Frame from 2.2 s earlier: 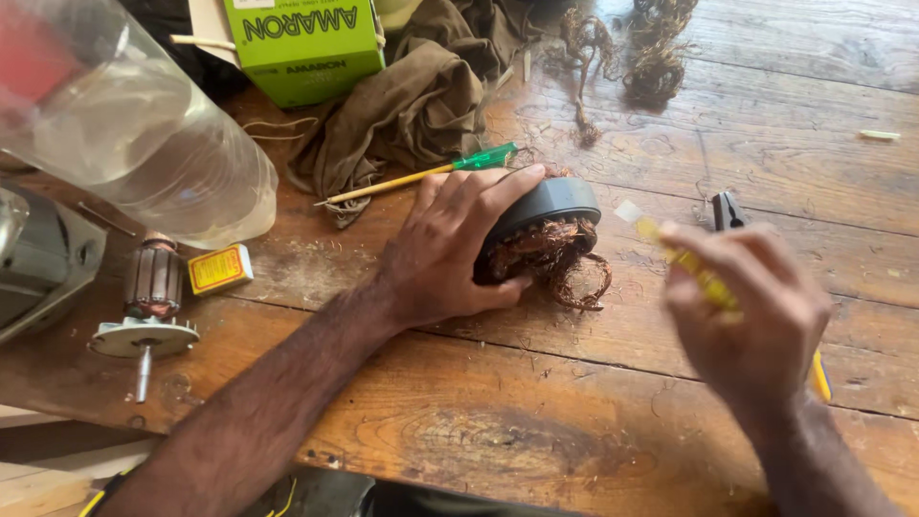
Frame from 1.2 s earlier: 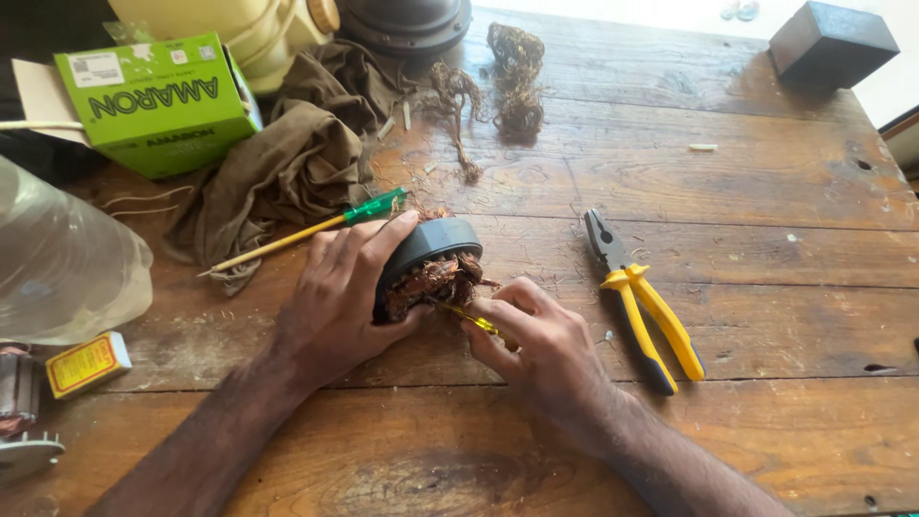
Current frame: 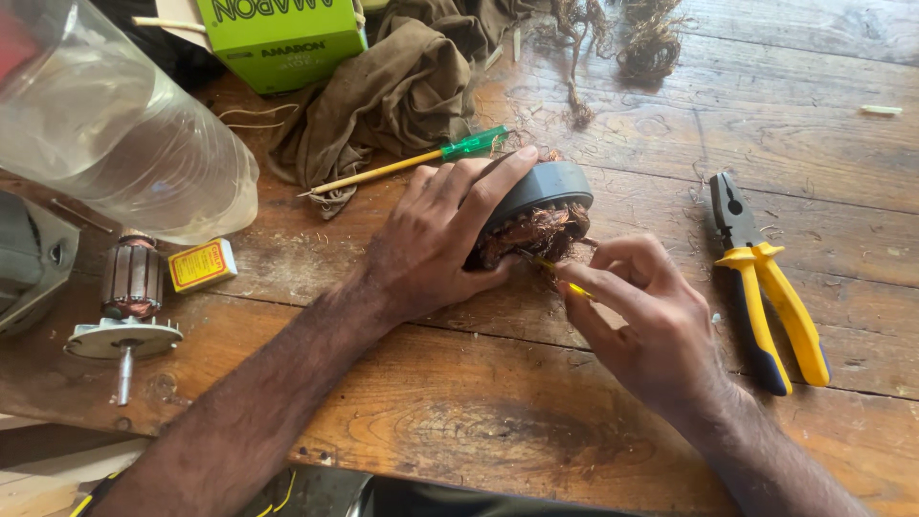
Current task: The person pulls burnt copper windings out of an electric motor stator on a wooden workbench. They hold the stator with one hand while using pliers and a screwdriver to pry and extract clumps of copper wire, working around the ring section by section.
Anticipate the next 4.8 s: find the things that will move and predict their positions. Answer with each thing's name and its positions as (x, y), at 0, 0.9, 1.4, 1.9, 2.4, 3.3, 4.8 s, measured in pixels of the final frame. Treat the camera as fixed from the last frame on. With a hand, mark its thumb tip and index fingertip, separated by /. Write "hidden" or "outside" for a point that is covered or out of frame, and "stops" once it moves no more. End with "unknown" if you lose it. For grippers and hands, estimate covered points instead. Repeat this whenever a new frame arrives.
grey motor stator with copper windings: (533, 213) (535, 209) (521, 204) (535, 209) (533, 193) (522, 180) (531, 202)
small yellow screwdriver: (573, 286) (551, 272) (588, 281) (599, 286) (619, 246) (585, 258) (620, 270)
left hand: (517, 272)/(520, 159) (518, 270)/(527, 148) (516, 258)/(493, 137) (527, 267)/(507, 142) (518, 252)/(500, 138) (508, 208)/(487, 123) (537, 263)/(498, 159)
right hand: (566, 296)/(563, 266) (551, 306)/(547, 283) (556, 281)/(576, 270) (569, 285)/(588, 293) (579, 240)/(578, 245) (558, 271)/(562, 266) (603, 289)/(596, 247)

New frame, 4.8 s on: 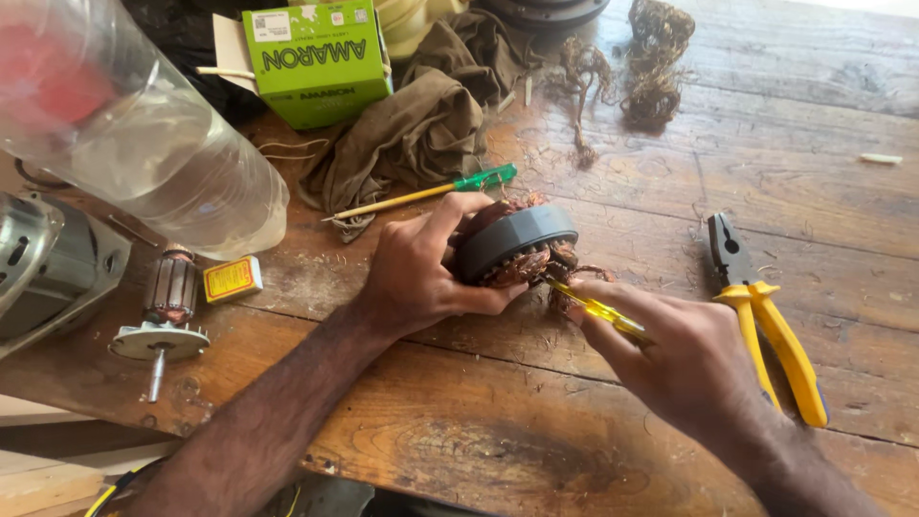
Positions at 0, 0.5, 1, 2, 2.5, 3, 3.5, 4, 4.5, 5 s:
grey motor stator with copper windings: (517, 244) (516, 246) (516, 240) (541, 265) (522, 286) (520, 236) (516, 240) (508, 210) (483, 206) (479, 208)
small yellow screwdriver: (596, 309) (547, 309) (548, 301) (556, 338) (544, 352) (549, 284) (559, 322) (590, 295) (545, 283) (524, 275)
left hand: (520, 299)/(489, 206) (527, 291)/(491, 207) (529, 289)/(491, 201) (565, 318)/(515, 207) (539, 328)/(495, 230) (534, 303)/(491, 182) (544, 287)/(494, 185) (504, 225)/(500, 149) (472, 251)/(484, 143) (486, 257)/(481, 148)
right hand: (580, 326)/(575, 287) (562, 352)/(550, 306) (571, 350)/(549, 296) (572, 375)/(560, 319) (546, 372)/(540, 340) (558, 300)/(541, 289) (560, 346)/(541, 288) (567, 301)/(568, 271) (523, 283)/(533, 262) (522, 298)/(518, 270)

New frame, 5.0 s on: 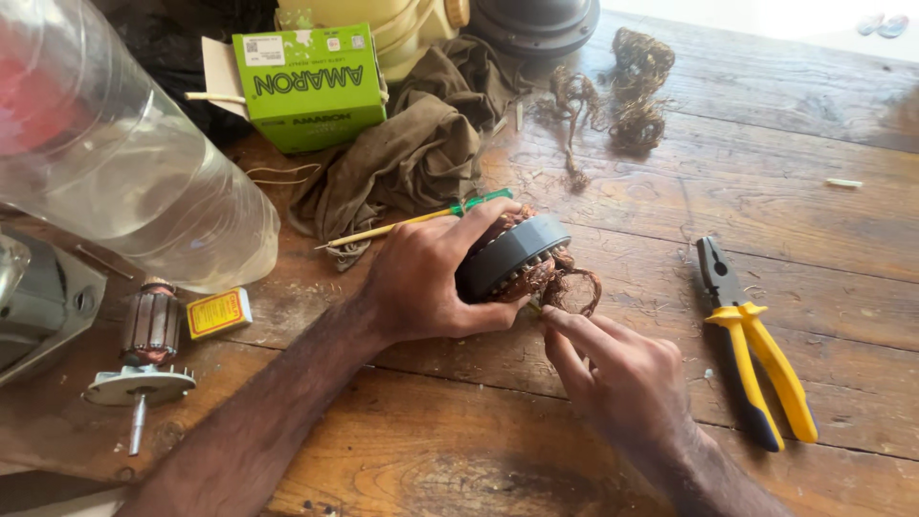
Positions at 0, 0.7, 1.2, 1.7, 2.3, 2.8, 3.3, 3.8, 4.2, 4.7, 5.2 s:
grey motor stator with copper windings: (514, 257) (519, 248) (489, 238) (516, 266) (535, 273) (504, 253) (512, 254) (509, 261) (512, 274) (518, 266) (546, 292)
small yellow screwdriver: (553, 317) (551, 320) (557, 317) (580, 344) (559, 338) (568, 336) (588, 346) (554, 322) (570, 305) (581, 343) (578, 343)
left hand: (521, 303)/(517, 200) (540, 286)/(505, 202) (508, 242)/(483, 217) (539, 299)/(498, 214) (557, 312)/(514, 222) (522, 262)/(494, 230) (529, 274)/(495, 216) (533, 276)/(497, 232) (520, 273)/(500, 250) (536, 282)/(505, 224) (574, 325)/(531, 239)
right hand: (552, 339)/(547, 313) (556, 347)/(547, 309) (556, 343)/(543, 311) (560, 348)/(559, 315) (562, 352)/(553, 331) (568, 357)/(543, 303) (566, 356)/(554, 312) (562, 352)/(555, 309) (572, 339)/(574, 296) (576, 365)/(577, 329) (580, 361)/(569, 333)

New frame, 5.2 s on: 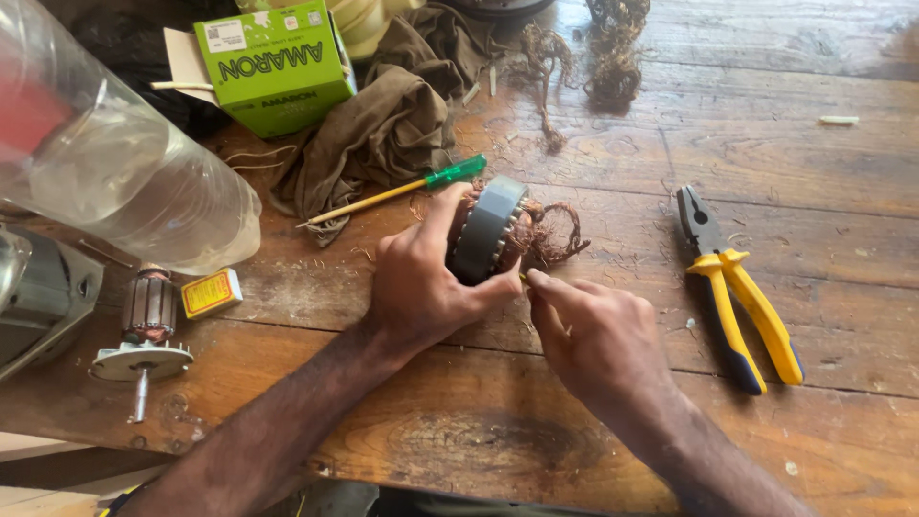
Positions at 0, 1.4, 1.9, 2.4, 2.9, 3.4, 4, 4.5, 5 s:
grey motor stator with copper windings: (490, 230) (471, 221) (476, 234) (476, 235) (478, 232) (470, 224) (463, 232) (456, 223) (427, 199)
small yellow screwdriver: (533, 281) (557, 269) (549, 278) (531, 282) (565, 267) (560, 262) (544, 288) (539, 284) (507, 269)
left hand: (518, 260)/(471, 180) (489, 251)/(457, 172) (489, 275)/(471, 180) (486, 276)/(471, 180) (484, 278)/(471, 178) (473, 261)/(462, 169) (462, 259)/(455, 176) (471, 225)/(451, 168) (423, 181)/(416, 150)
right hand: (534, 298)/(526, 274) (544, 276)/(553, 260) (545, 288)/(551, 281) (533, 295)/(538, 288) (555, 260)/(548, 264) (558, 250)/(551, 273) (516, 300)/(533, 295) (509, 288)/(517, 288) (521, 259)/(524, 299)

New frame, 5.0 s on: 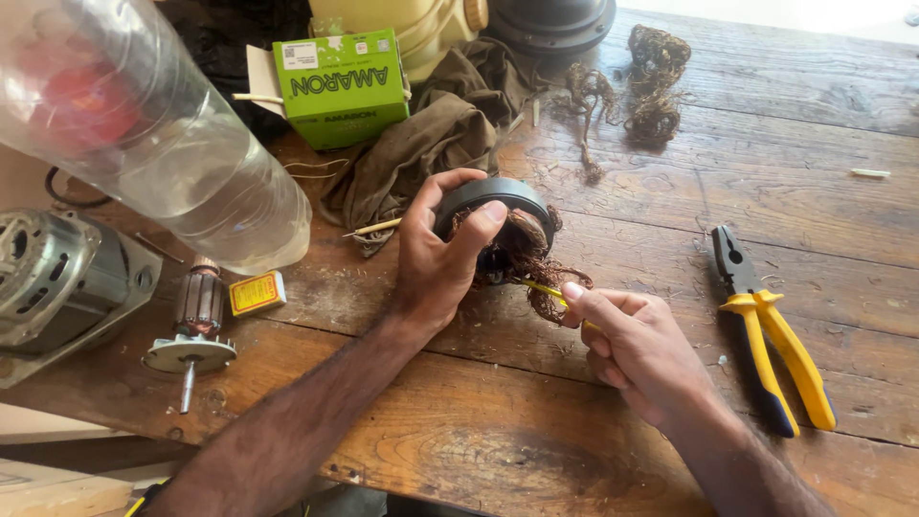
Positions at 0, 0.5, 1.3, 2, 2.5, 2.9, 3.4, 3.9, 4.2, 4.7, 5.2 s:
grey motor stator with copper windings: (495, 227) (518, 251) (528, 251) (524, 251) (528, 254) (504, 237) (487, 203) (480, 215) (500, 234) (533, 258) (537, 267)
small yellow screwdriver: (561, 299) (583, 330) (576, 347) (571, 350) (545, 334) (526, 332) (551, 295) (645, 252) (560, 305) (571, 308) (599, 285)
left hand: (497, 210)/(487, 180) (546, 268)/(513, 205) (559, 268)/(519, 204) (560, 272)/(514, 204) (551, 283)/(519, 206) (524, 258)/(489, 193) (510, 201)/(481, 166) (493, 203)/(480, 165) (513, 249)/(497, 176) (540, 276)/(536, 214) (506, 275)/(532, 204)
right hand: (576, 290)/(575, 328) (558, 338)/(577, 314) (553, 350)/(549, 309) (550, 351)/(544, 308) (547, 350)/(539, 322) (531, 348)/(517, 303) (536, 301)/(535, 271) (621, 258)/(624, 246) (522, 290)/(545, 253) (555, 288)/(567, 274) (557, 273)/(579, 213)

